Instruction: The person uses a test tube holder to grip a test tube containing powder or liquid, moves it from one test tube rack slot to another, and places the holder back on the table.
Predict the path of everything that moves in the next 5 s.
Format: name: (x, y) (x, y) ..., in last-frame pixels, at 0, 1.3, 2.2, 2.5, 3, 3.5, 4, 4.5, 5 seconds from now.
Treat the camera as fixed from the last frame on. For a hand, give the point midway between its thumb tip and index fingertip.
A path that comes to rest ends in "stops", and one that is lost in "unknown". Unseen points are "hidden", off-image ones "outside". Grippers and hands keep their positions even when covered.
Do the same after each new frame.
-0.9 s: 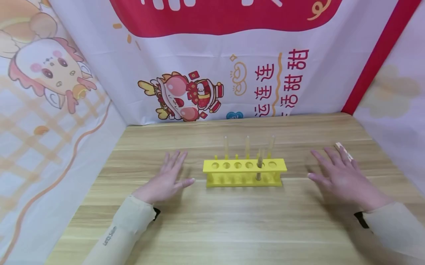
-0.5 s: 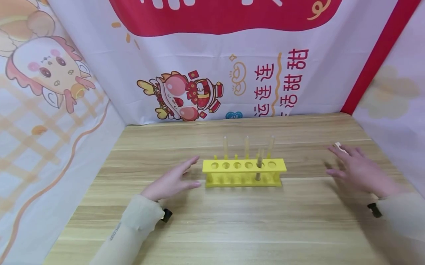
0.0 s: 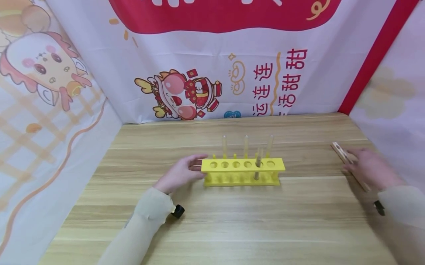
wooden test tube holder: (350, 166) (335, 164) (300, 190) (294, 189) (292, 166) (287, 148) (281, 144) (278, 144) (276, 147)
right hand: (339, 161) (334, 170) (304, 194) (300, 191) (300, 169) (295, 154) (288, 148) (283, 147) (281, 150)

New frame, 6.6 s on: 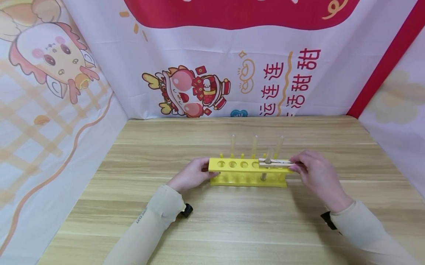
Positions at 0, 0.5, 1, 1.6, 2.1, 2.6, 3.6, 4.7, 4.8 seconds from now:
wooden test tube holder: (284, 163) (284, 163) (286, 161) (292, 149) (292, 138) (287, 136) (281, 144) (275, 154) (275, 156)
glass test tube with brown powder: (268, 163) (267, 162) (268, 161) (272, 150) (273, 140) (267, 138) (261, 145) (258, 156) (257, 158)
right hand: (286, 164) (286, 165) (288, 164) (295, 153) (297, 142) (292, 140) (285, 146) (278, 156) (277, 157)

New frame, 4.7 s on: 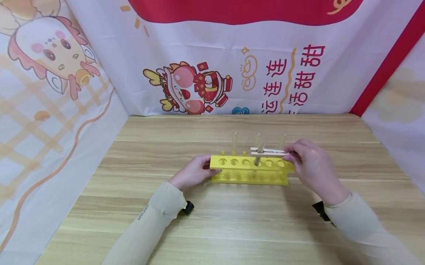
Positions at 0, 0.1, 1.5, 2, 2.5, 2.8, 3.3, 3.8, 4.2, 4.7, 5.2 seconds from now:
wooden test tube holder: (277, 152) (277, 154) (275, 157) (279, 149) (285, 137) (301, 126) (332, 119) (345, 126) (349, 138) (349, 150) (351, 160)
right hand: (280, 154) (279, 155) (279, 159) (282, 152) (289, 140) (304, 130) (333, 123) (345, 131) (345, 143) (345, 154) (344, 163)

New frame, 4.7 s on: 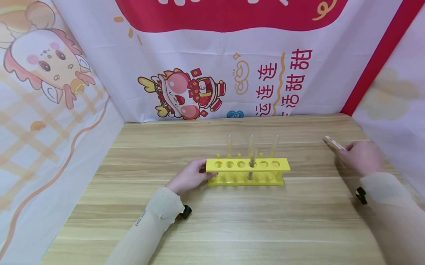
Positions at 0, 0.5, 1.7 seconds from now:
wooden test tube holder: (341, 149) (343, 158) hidden
right hand: (338, 153) (337, 162) unknown

